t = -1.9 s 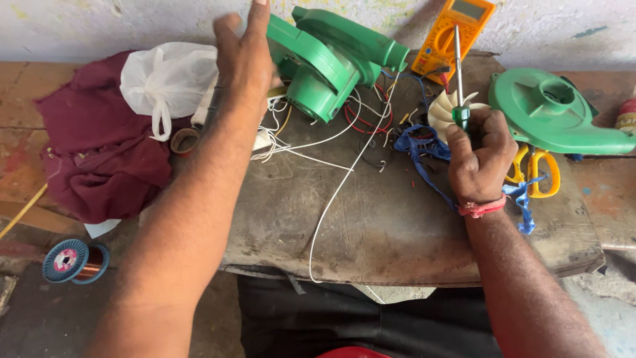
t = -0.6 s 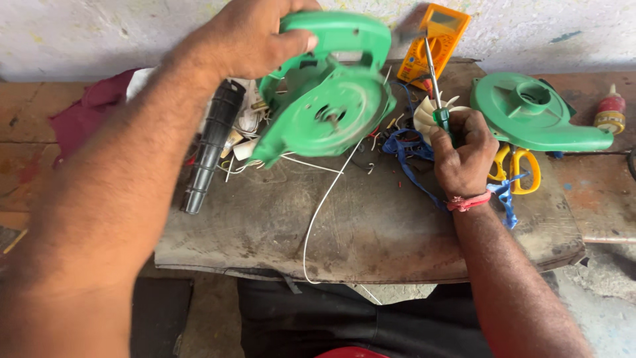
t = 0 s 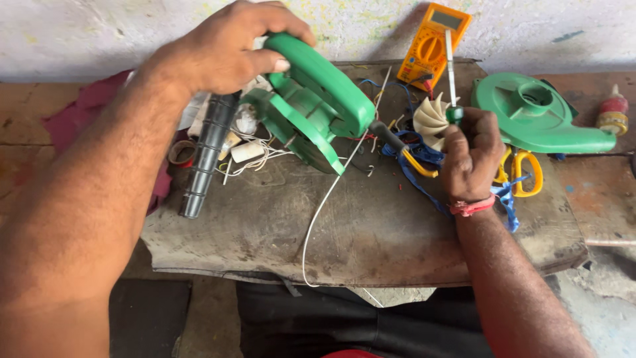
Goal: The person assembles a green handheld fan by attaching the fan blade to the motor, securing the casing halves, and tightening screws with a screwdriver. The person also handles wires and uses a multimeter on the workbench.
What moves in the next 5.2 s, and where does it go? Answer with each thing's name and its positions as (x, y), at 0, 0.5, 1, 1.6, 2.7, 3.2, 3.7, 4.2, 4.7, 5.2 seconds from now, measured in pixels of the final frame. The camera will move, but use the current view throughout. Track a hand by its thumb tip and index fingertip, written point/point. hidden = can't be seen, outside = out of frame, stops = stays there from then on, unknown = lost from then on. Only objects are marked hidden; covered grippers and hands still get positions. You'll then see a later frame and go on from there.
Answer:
green blower motor housing with handle: (310, 103) (292, 119) (287, 119) (292, 120) (309, 107) (304, 104) stops
green-handled screwdriver: (454, 112) (445, 67) (385, 94) (376, 104) (376, 80) (362, 79) (340, 92) (346, 89) (343, 91) (341, 94)
left hand: (288, 66)/(312, 43) (273, 80)/(264, 68) (266, 83)/(262, 71) (270, 78)/(266, 69) (303, 63)/(297, 56) (293, 61)/(286, 53) (288, 62)/(282, 55) (287, 65)/(281, 56) (283, 63)/(279, 54) (282, 65)/(277, 54)
right hand: (456, 126)/(457, 117) (445, 88)/(456, 73) (400, 96)/(418, 61) (400, 121)/(400, 109) (385, 97)/(411, 66) (361, 105)/(388, 59) (357, 119)/(360, 99) (365, 118)/(353, 75) (355, 137)/(335, 92) (345, 130)/(332, 67)

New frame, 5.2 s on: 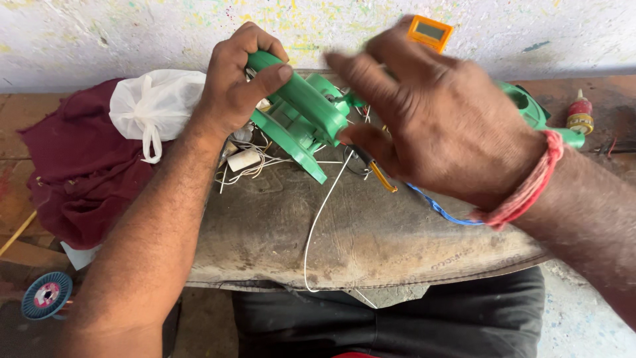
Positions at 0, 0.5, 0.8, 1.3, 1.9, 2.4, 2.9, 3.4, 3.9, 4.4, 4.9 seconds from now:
green blower motor housing with handle: (301, 114) (297, 128) (315, 115) (322, 92) (335, 101) (338, 107) (337, 107) (336, 108) (337, 106) (338, 110) (321, 116)
green-handled screwdriver: (353, 100) (368, 118) (387, 101) (402, 99) (403, 101) (401, 111) (402, 104) (401, 110) (432, 110) (427, 115) (432, 115)
left hand: (286, 76)/(277, 66) (273, 128)/(281, 104) (297, 114)/(296, 90) (336, 115)/(336, 99) (341, 95)/(355, 72) (343, 89)/(346, 81) (342, 89)/(347, 82) (338, 89)/(346, 83) (338, 85)/(345, 81) (352, 93)/(350, 76) (375, 179)/(381, 169)
right hand: (356, 134)/(345, 77) (376, 147)/(393, 114) (394, 133)/(417, 99) (411, 111)/(418, 93) (425, 109)/(431, 100) (424, 112)/(426, 105) (421, 116)/(424, 108) (421, 125)/(422, 123) (449, 119)/(452, 113) (444, 120)/(449, 115) (479, 82)/(470, 94)

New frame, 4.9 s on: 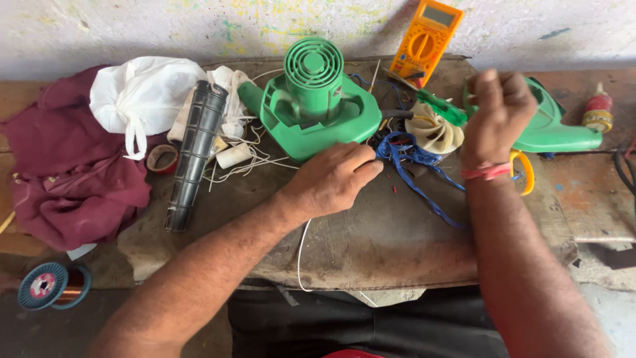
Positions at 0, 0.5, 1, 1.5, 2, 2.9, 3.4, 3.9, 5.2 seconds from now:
tangled blue strap: (404, 155) (404, 155) (460, 143) (584, 95) (571, 105) (582, 127) stops
left hand: (371, 179)/(376, 169) (354, 178)/(355, 172) (357, 183)/(359, 175) (357, 185)/(358, 177) (358, 180)/(354, 179) (311, 133)/(304, 113) (336, 103)/(331, 97) (344, 97)/(329, 95) (348, 146)/(350, 129)
right hand: (489, 70)/(478, 83) (414, 200)/(426, 181) (577, 105)/(574, 113) outside (607, 74)/(615, 76) (420, 162)/(421, 150) (420, 161)/(422, 156) stops

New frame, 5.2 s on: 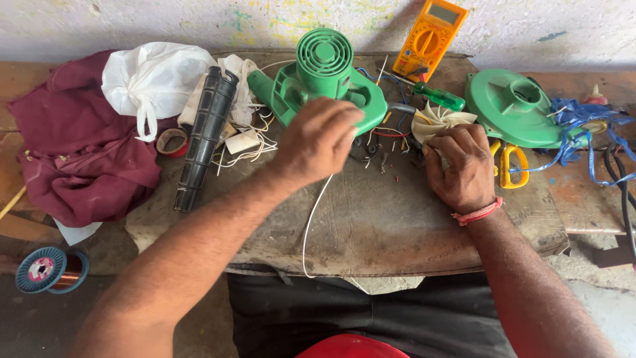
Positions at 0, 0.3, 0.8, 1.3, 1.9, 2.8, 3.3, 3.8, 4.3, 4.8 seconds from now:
green blower motor housing with handle: (322, 85) (322, 86) (324, 76) (329, 47) (325, 99) (315, 105) stops
green-handled screwdriver: (433, 94) (433, 94) (433, 94) (433, 94) (433, 94) (429, 91) (495, 99) (416, 174) (412, 191) (445, 156)
left hand: (360, 130)/(364, 114) (322, 146)/(334, 111) (297, 111)/(321, 84) (281, 29)/outside (254, 53)/(277, 60) (256, 61)/(258, 61) (375, 176)/(370, 143) (398, 185)/(389, 179) (402, 191)/(370, 183) (362, 153)/(370, 155)
right hand: (427, 146)/(430, 143) (426, 145)/(429, 142) (432, 145)/(434, 142) (435, 143)/(437, 140) (432, 143)/(435, 139) (441, 103)/(451, 93) (578, 81)/(567, 71) (433, 181)/(442, 154) (416, 203)/(408, 173) (437, 163)/(437, 137)

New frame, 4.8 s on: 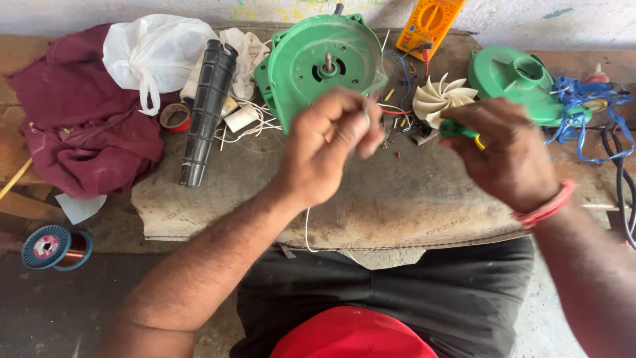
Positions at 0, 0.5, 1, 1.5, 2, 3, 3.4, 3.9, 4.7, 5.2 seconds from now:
green-handled screwdriver: (452, 128) (422, 145) (414, 153) (417, 80) (383, 26) (377, 24) (377, 31) (377, 17) (368, 24) (376, 31)
left hand: (370, 123)/(378, 125) (371, 109)/(363, 100) (391, 142)/(390, 133) (353, 87)/(349, 81) (369, 73)/(365, 66) (352, 51)/(351, 46) (333, 38)/(323, 11) (335, 41)/(323, 16) (333, 39)/(320, 10) (333, 40)/(316, 16)
right hand: (443, 137)/(445, 110) (409, 161)/(413, 133) (410, 170)/(402, 145) (451, 81)/(471, 64) outside outside outside outside outside outside

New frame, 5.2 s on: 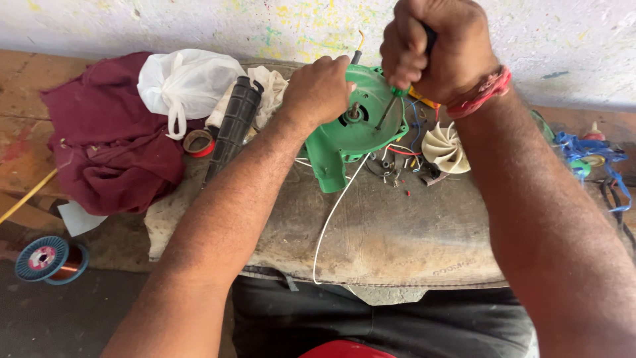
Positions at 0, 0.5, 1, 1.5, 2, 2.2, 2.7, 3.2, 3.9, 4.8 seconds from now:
green-handled screwdriver: (399, 87) (404, 87) (404, 77) (407, 75) (408, 74) (405, 71) (404, 72) (409, 70) (412, 76) (412, 74)
left hand: (352, 87)/(338, 66) (350, 88)/(338, 63) (356, 106)/(373, 98) (362, 127)/(369, 120) (362, 128)/(371, 122) (362, 128)/(371, 122) (363, 128)/(371, 121) (364, 127)/(371, 121) (368, 129)/(375, 123) (376, 129)/(373, 121)
right hand: outside/(420, 41) outside/(414, 33) (391, 50)/(431, 44) (399, 53)/(422, 31) (403, 53)/(422, 31) (410, 66)/(406, 55) (411, 75)/(399, 58) (405, 74)/(404, 39) (415, 77)/(420, 65) (423, 76)/(409, 49)

